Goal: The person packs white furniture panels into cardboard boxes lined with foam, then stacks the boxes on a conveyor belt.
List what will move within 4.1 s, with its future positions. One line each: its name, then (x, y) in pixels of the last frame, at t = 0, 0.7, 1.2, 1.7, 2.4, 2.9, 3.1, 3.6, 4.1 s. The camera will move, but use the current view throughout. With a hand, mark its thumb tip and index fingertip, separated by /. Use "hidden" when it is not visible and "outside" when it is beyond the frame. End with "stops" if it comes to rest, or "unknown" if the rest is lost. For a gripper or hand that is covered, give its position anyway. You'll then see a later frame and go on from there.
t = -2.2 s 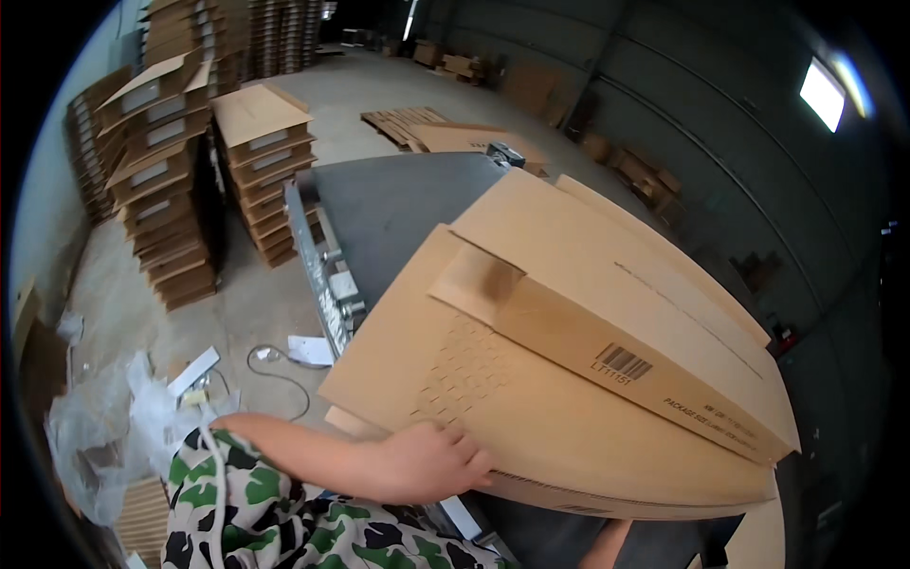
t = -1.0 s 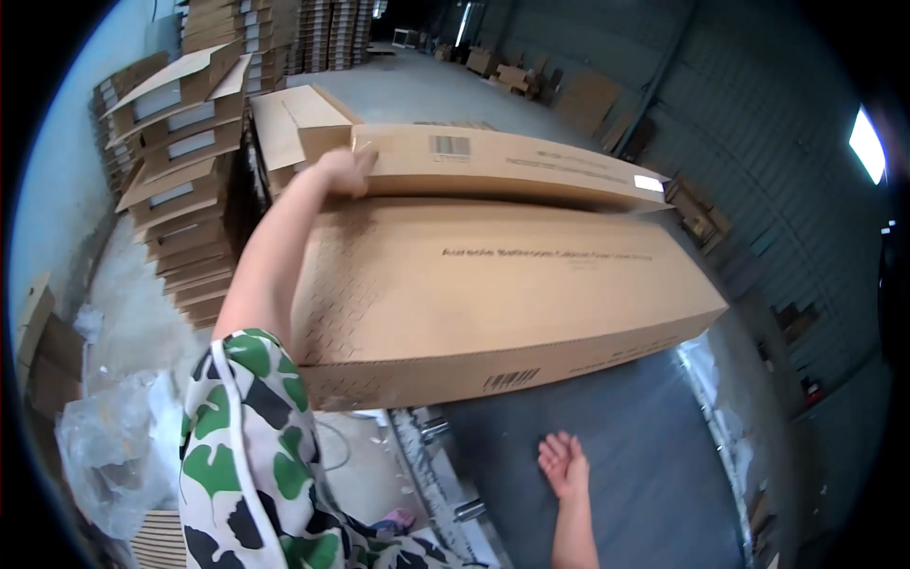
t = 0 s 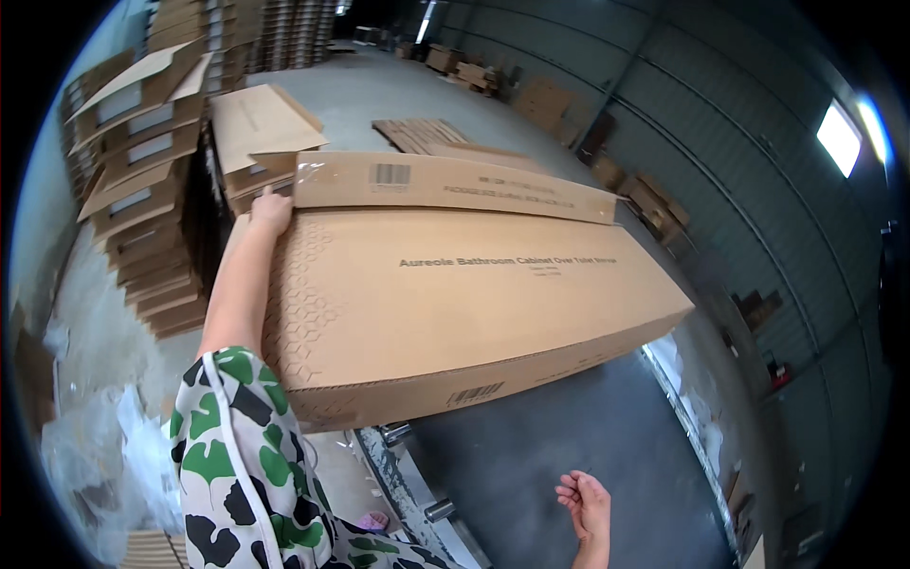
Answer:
long printed cardboard box with foam lining: (448, 185) (571, 187) (566, 346) (685, 459) outside outside outside outside outside
long printed cardboard box: (469, 306) (469, 306) (469, 306) (451, 371) hidden hidden hidden hidden hidden
left hand: (286, 209)/(284, 212) (542, 277)/(541, 266) (622, 510)/(623, 504) (482, 442)/(502, 405) outside outside outside (484, 512)/(485, 500) (573, 446)/(570, 425)
right hand: (582, 478)/(572, 474) (616, 448)/(604, 434) (670, 454)/(691, 429) (800, 549)/(808, 537) unknown

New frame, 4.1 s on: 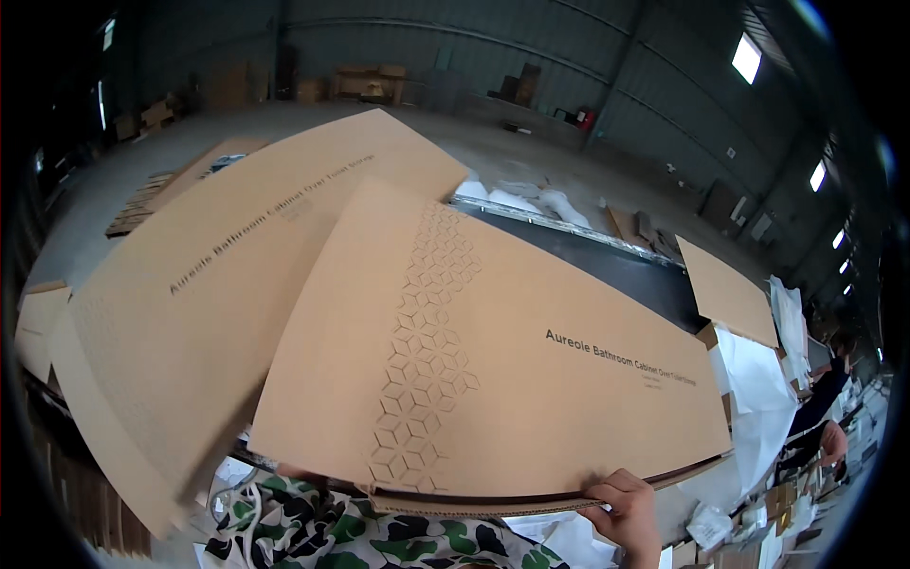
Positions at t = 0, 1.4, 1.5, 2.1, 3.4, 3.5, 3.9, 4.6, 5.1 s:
long printed cardboard box with foam lining: (498, 363) (588, 405) (579, 411) (566, 367) (506, 332) (506, 332) (497, 341) (543, 382) (543, 382)
long printed cardboard box: (227, 277) (227, 277) (227, 277) (227, 277) (259, 251) (251, 256) (246, 259) (349, 223) hidden
left hand: (330, 314)/(320, 302) (412, 453)/(438, 436) (414, 445)/(440, 427) (467, 146)/(480, 104) (305, 226)/(282, 235) (287, 231)/(263, 239) (224, 278)/(206, 291) (425, 392)/(434, 376) (575, 499)/(596, 476)
right hand: (578, 508)/(591, 497) (664, 465)/(676, 466) (658, 470)/(674, 465) (659, 468)/(673, 463) (625, 340)/(647, 315) (588, 284)/(606, 255) (522, 242)/(539, 220) (634, 456)/(659, 445) (609, 471)/(607, 463)

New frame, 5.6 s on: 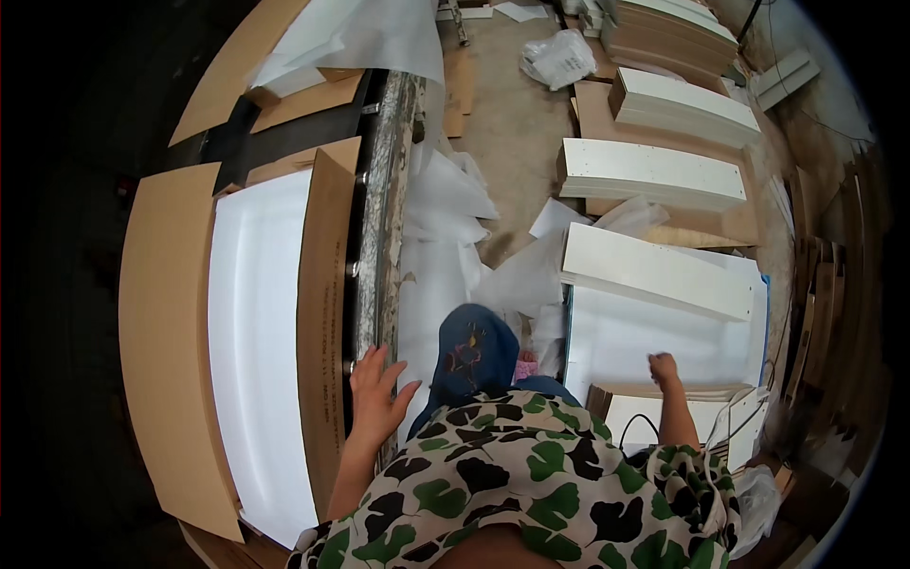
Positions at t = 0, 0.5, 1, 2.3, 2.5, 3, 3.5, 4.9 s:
long white panel with drilled holes: (651, 168) (651, 168) (651, 168) (638, 198) (645, 232) (639, 284) (644, 268) (538, 234)
long white panel with drilled holes: (657, 270) (657, 270) (657, 270) (657, 270) (653, 264) (642, 251) (648, 269) hidden
left hand: (414, 385)/(402, 368) (480, 194)/(479, 183) (518, 148)/(508, 148) (594, 191)/(577, 197) (589, 222)/(572, 225) (558, 245)/(565, 229) (560, 251)/(555, 242) (366, 297)/(338, 290)
right hand: (648, 355)/(651, 367) (582, 335)/(586, 340) (581, 240)/(580, 245) (613, 244)/(596, 251) (597, 278)/(578, 287) (582, 295)/(568, 312) (595, 303)/(575, 309) (742, 208)/(720, 182)

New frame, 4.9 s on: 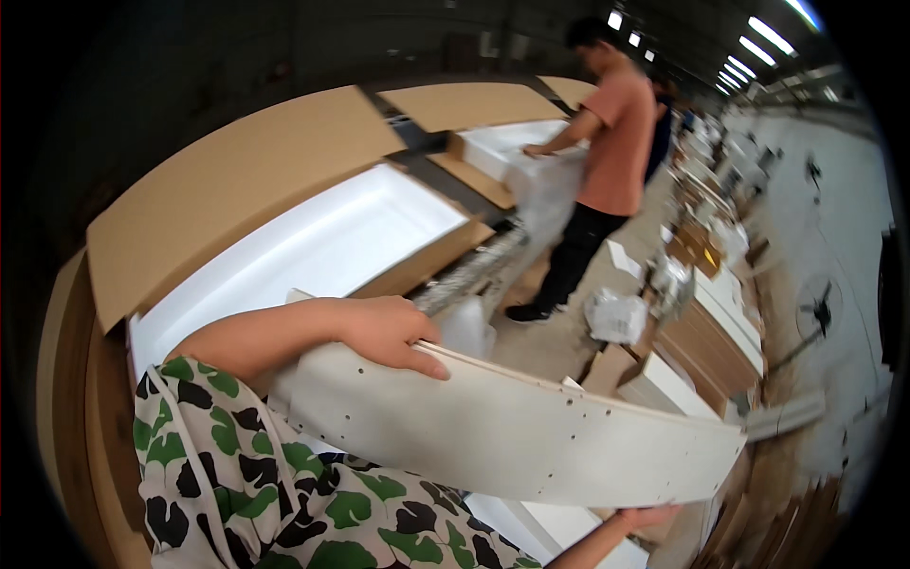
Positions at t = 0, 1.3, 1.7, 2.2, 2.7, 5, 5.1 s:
long white panel with drilled holes: (526, 434) (335, 262) (313, 278) (310, 268) (345, 253) (327, 246) (327, 246)
left hand: (441, 377)/(419, 357) (261, 268)/(251, 292) (248, 281)/(242, 294) (272, 324)/(261, 301) (277, 327)/(266, 304) (270, 300)/(262, 287) (295, 292)/(290, 280)
right hand: (679, 500)/(675, 476) (447, 201)/(441, 205) (413, 219)/(406, 225) (400, 219)/(389, 229) (450, 183)/(457, 187) (504, 551)/(511, 554) (499, 565)/outside

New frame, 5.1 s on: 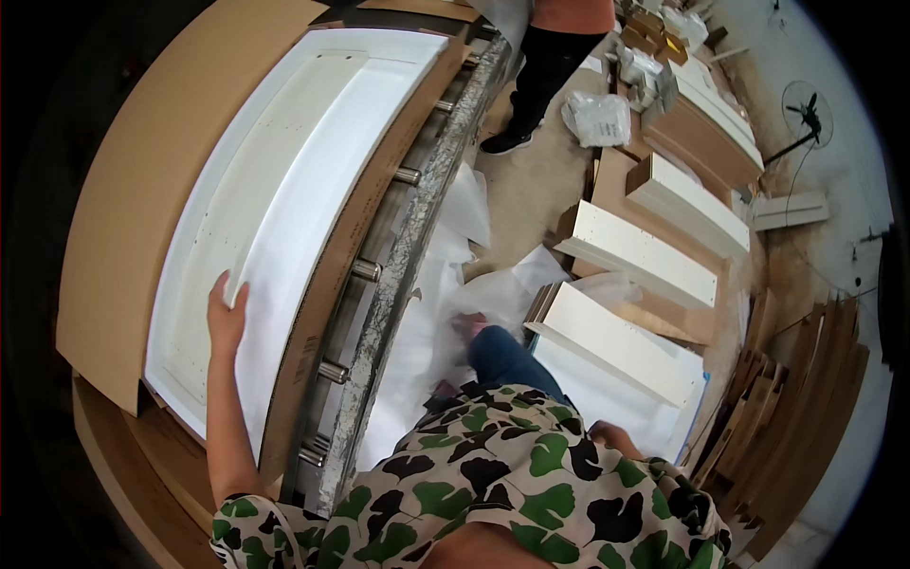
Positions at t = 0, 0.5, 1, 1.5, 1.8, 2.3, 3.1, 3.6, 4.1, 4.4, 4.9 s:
left hand: (243, 288)/(229, 277) (362, 212)/(332, 181) (442, 70)/(400, 46) outside outside outside (605, 51)/(601, 52) (574, 94)/(564, 95) (575, 120)/(568, 118) (574, 116)/(567, 115) (571, 113)/(565, 112)
right hand: (584, 439)/(591, 441) (581, 292)/(580, 290) (613, 336)/(612, 343) (589, 209)/(590, 213) (630, 175)/(629, 180) (634, 145)/(634, 152) (618, 124)/(619, 131) (580, 108)/(580, 112) (576, 120)/(578, 124) (580, 109)/(581, 109) (590, 110)/(591, 110)

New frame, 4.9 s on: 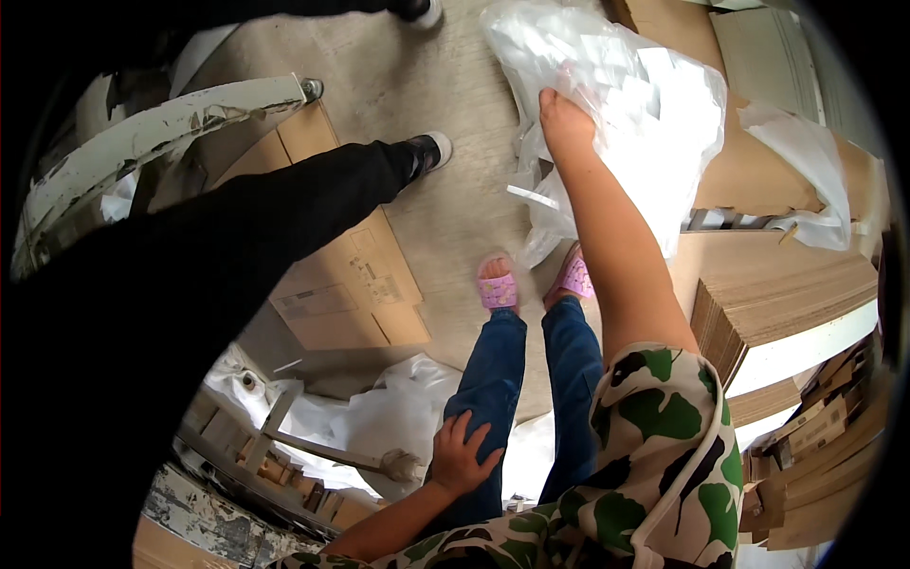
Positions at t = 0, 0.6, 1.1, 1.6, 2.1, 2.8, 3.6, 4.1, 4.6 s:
clear plastic bag of foam pieces: (611, 121) (637, 145) (679, 194) (762, 222) (844, 252) stops
left hand: (497, 451)/(487, 427) (485, 441)/(479, 415) (476, 419)/(470, 390) (584, 301)/(573, 257) (666, 310)/(648, 269) unknown
right hand: (553, 106)/(554, 103) (623, 164)/(625, 147) (716, 222)/(736, 211) (791, 310)/(793, 310) (853, 343)/(856, 345) unknown

